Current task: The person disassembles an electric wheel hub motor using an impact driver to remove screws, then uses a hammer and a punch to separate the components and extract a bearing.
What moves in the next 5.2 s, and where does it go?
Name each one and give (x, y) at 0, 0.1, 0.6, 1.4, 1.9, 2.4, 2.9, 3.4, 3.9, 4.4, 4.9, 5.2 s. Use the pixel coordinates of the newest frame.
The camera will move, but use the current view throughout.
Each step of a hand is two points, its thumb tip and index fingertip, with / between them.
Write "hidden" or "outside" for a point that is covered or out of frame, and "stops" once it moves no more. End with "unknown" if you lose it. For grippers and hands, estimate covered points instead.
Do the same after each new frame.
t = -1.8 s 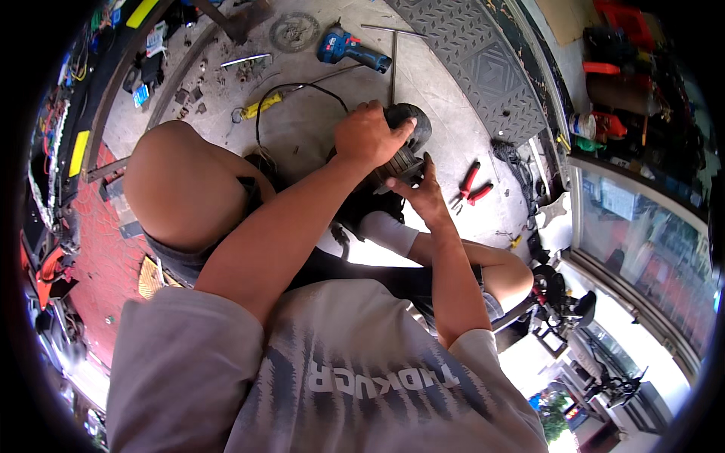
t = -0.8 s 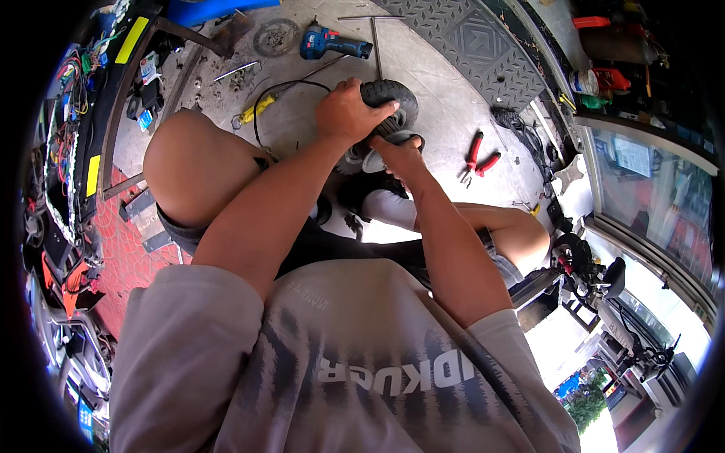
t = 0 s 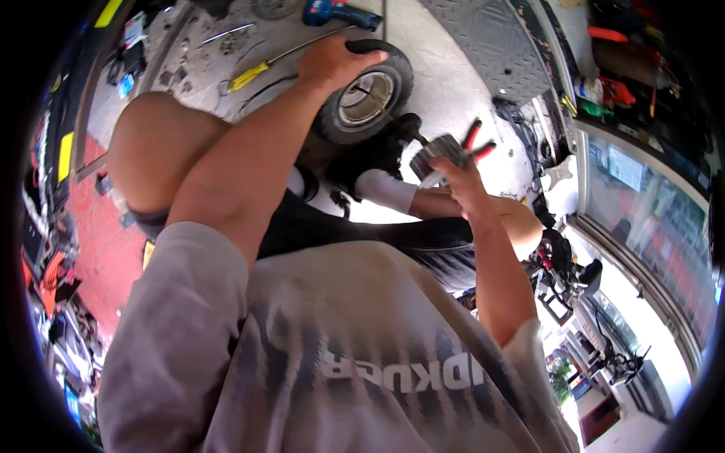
small wheel with black tire and metal hub: (362, 95) (368, 90) (355, 91) (343, 99) stops
motor stator with copper coils, axle and cable: (438, 160) (460, 167) (555, 240) (588, 204) (558, 170) (555, 196) (554, 231) (568, 253) (558, 253) (561, 207) (498, 131) (505, 148)
left hand: (388, 62)/(348, 51) (388, 56)/(349, 43) (358, 43)/(325, 43) (354, 51)/(332, 42) (556, 184)/(534, 76) (541, 261)/(599, 119) (514, 277)/(628, 215) (520, 283)/(619, 208) (509, 286)/(631, 228) (553, 275)/(600, 140) (477, 61)/(522, 109) (477, 76)/(521, 124)
right hand: (436, 156)/(450, 158) (470, 165)/(469, 172) (583, 266)/(557, 236) (607, 260)/(588, 188) (582, 225)/(561, 151) (585, 235)/(556, 141) (598, 231)/(557, 132) unknown

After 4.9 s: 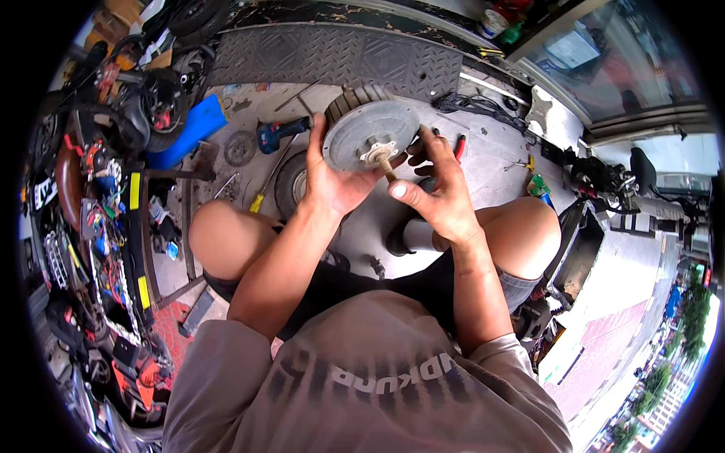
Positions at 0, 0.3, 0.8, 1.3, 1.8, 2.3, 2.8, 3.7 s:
motor stator with copper coils, axle and cable: (369, 131) (373, 138) (374, 138) (368, 123) (345, 131) (352, 120) (348, 126) (345, 128)
left hand: (311, 114)/(375, 103) (313, 122)/(381, 112) (326, 121)/(383, 113) (339, 122)/(382, 105) (319, 127)/(350, 102) (327, 123)/(363, 100) (328, 127)/(363, 100) (322, 124)/(367, 101)
right hand: (386, 195)/(420, 128) (380, 193)/(423, 134) (381, 193)/(426, 100) (356, 176)/(431, 85) (494, 87)/(529, 74) (441, 99)/(455, 92) (427, 101)/(436, 100) (344, 183)/(420, 75)

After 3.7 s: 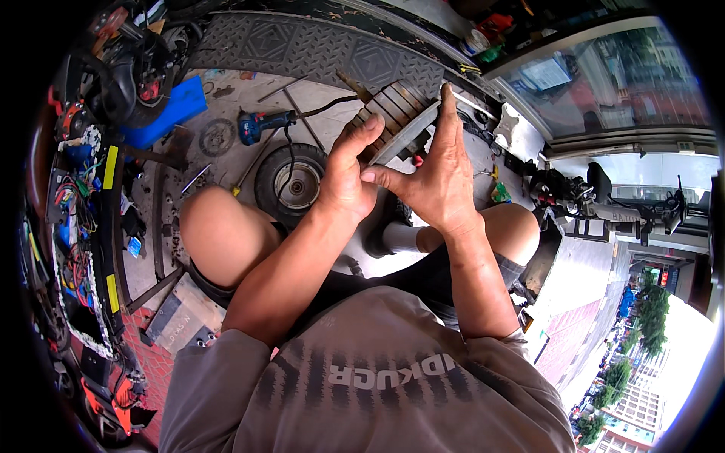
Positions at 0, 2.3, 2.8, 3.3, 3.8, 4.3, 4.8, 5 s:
small wheel with black tire and metal hub: (293, 185) (297, 182) (293, 205) (305, 186) (289, 189) (290, 188) (290, 184) (286, 189)
motor stator with copper coils, axle and cable: (392, 122) (369, 137) (367, 124) (374, 125) stops
left hand: (377, 114)/(406, 102) (326, 153)/(295, 148) (262, 194)/(253, 207) (290, 176)/(269, 179) (299, 172)/(267, 154) (303, 169)/(270, 149) (302, 165)/(269, 149) (297, 165)/(263, 150)
right hand: (371, 176)/(458, 89) (397, 145)/(363, 147) (389, 132)/(359, 134) (385, 138)/(367, 153) (304, 214)/(291, 194) (283, 204)/(276, 187) (283, 197)/(273, 193) (292, 189)/(286, 191)

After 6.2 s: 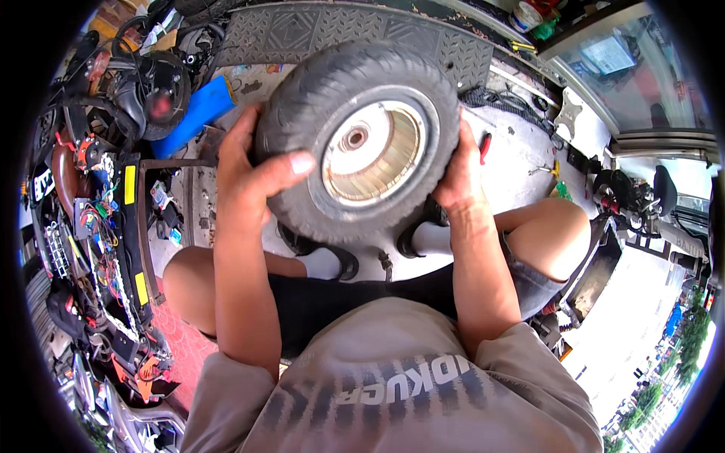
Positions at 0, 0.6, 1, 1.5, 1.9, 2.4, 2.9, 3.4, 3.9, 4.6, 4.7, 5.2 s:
small wheel with black tire and metal hub: (360, 143) (362, 149) (345, 152) (343, 156) (343, 156) (342, 144) (358, 170) (351, 197) (359, 190) (359, 193) (361, 193) (346, 185)
left hand: (304, 157)/(296, 108) (342, 191)/(307, 115) (269, 115)/(283, 110) (221, 113)/(250, 100) (220, 126)/(252, 106) (193, 141)/(237, 109) (183, 154)/(244, 139) (242, 161)/(264, 147) (317, 176)/(326, 180) (332, 170)/(332, 173) (338, 158)/(337, 153) (332, 134)/(331, 113)
right hand: (462, 111)/(418, 104) (455, 124)/(419, 114) (453, 122)/(403, 125) (478, 127)/(427, 114) (483, 129)/(433, 108) (512, 130)/(436, 101) (519, 129)/(431, 112) (436, 159)/(402, 137) (390, 178)/(381, 184) (385, 176)/(398, 171) (384, 176)/(396, 169) (364, 214)/(399, 180)

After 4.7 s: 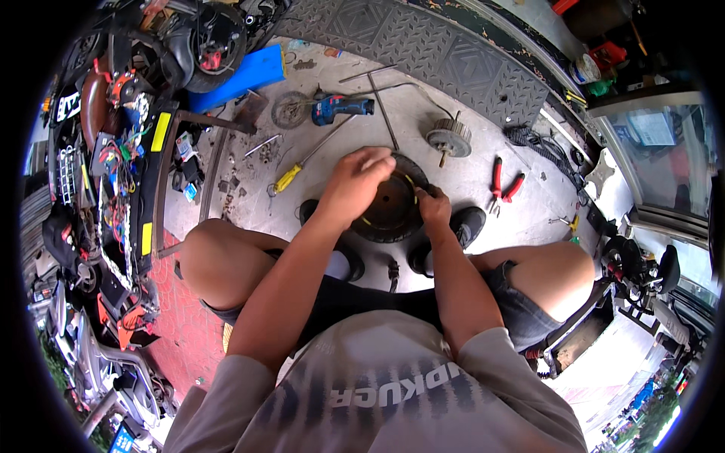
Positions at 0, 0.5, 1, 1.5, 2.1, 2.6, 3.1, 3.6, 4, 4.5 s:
left hand: (386, 166)/(385, 159) (393, 144)/(396, 121) (335, 32)/(344, 46) (214, 388)/(224, 389) unknown
right hand: (417, 189)/(429, 186) (388, 220)/(430, 197) (540, 140)/(554, 125) (636, 282)/(629, 288) (671, 87)/(665, 95) unknown

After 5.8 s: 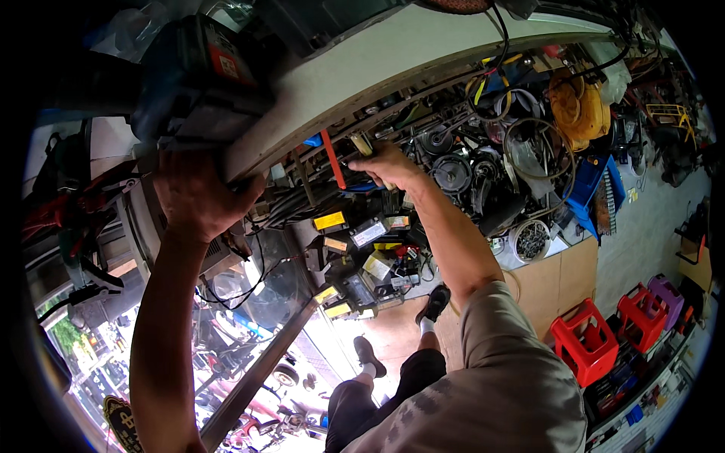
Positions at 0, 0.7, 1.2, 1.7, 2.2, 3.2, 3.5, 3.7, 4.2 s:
hammer with wooden handle: (369, 154) (477, 366) (386, 397) (333, 407) (302, 410) (313, 422) (281, 429) (271, 419) (273, 410)
left hand: (251, 172)/(217, 146) (274, 175)/(243, 159) (364, 430)/(361, 428) (366, 446)/(370, 444) outside (253, 438)/(254, 435) (223, 434)/(224, 430) (246, 417)/(247, 413) (270, 408)/(273, 406)
right hand: (352, 168)/(360, 168) (461, 383)/(470, 385) (400, 370)/(405, 354) (383, 404)/(387, 398) (311, 411)/(312, 413) (317, 425)/(319, 427) (283, 430)/(284, 429) (270, 417)/(272, 417) (268, 409)/(268, 408)

